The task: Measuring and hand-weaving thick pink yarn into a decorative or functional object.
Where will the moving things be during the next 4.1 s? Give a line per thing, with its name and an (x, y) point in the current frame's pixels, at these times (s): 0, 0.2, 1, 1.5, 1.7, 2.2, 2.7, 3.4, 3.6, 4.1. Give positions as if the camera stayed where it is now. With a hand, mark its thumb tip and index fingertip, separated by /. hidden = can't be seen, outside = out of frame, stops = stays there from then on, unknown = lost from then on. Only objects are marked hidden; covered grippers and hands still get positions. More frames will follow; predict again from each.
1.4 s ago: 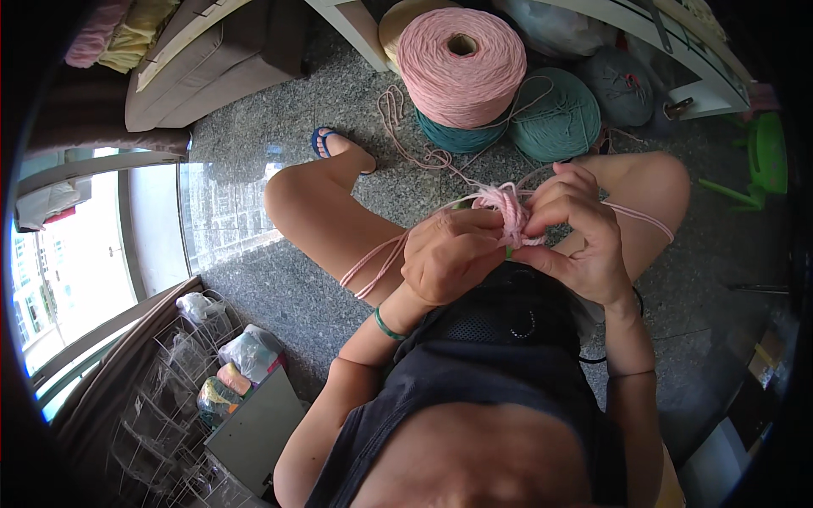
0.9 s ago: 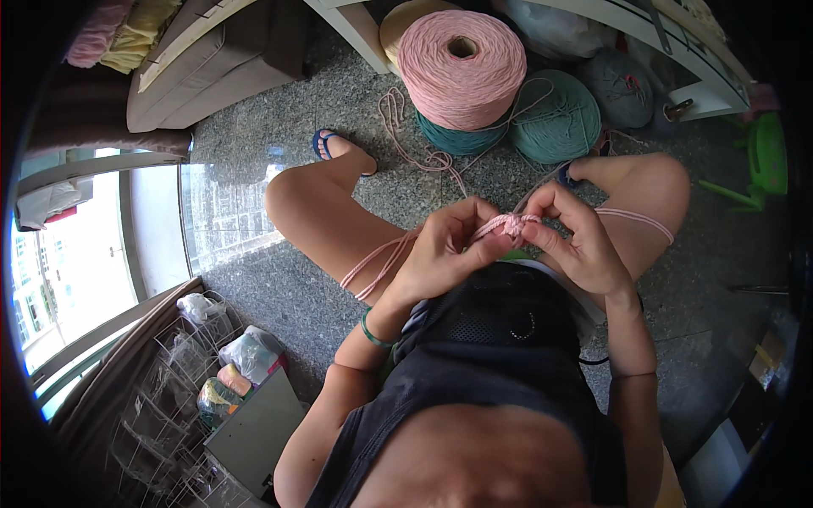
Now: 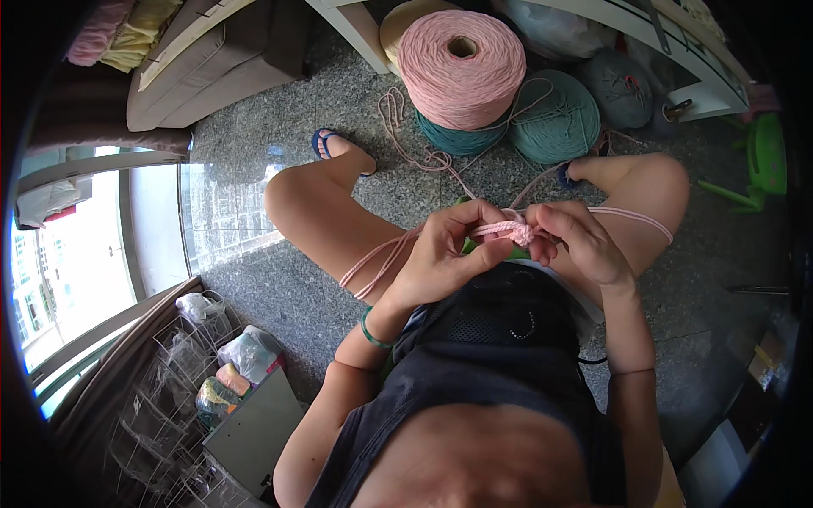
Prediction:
knotted pink yarn piece: (520, 232) (522, 233) (532, 236) (522, 228) (513, 225) (514, 229) (504, 212) (501, 211) (502, 211) (508, 220)
left hand: (509, 250)/(509, 235) (516, 250)/(514, 237) (519, 251)/(517, 236) (508, 249)/(505, 244) (503, 237)/(502, 230) (513, 223)/(528, 215) (469, 181)/(520, 199) (502, 225)/(513, 197) (502, 228)/(509, 193) (503, 236)/(508, 208)
right hand: (541, 212)/(533, 239) (539, 223)/(536, 245) (520, 248)/(535, 233) (527, 230)/(537, 227) (543, 213)/(546, 221) (518, 209)/(535, 207) (526, 193)/(532, 188) (524, 211)/(527, 204) (521, 217)/(526, 209) (529, 214)/(541, 209)

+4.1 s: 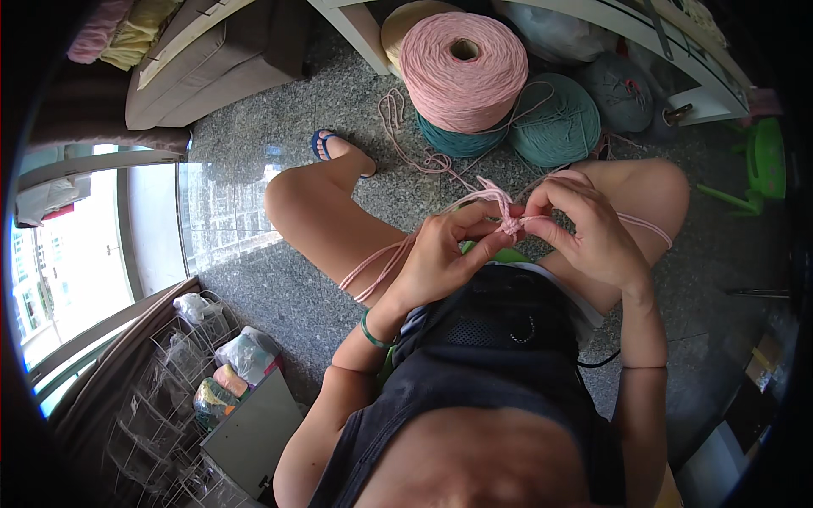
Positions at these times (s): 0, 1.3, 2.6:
knotted pink yarn piece: (509, 225) (493, 205) (503, 222)
left hand: (504, 241)/(509, 213) (475, 185)/(496, 194) (488, 201)/(502, 215)
right hand: (531, 220)/(543, 214) (493, 231)/(506, 219) (517, 228)/(492, 230)

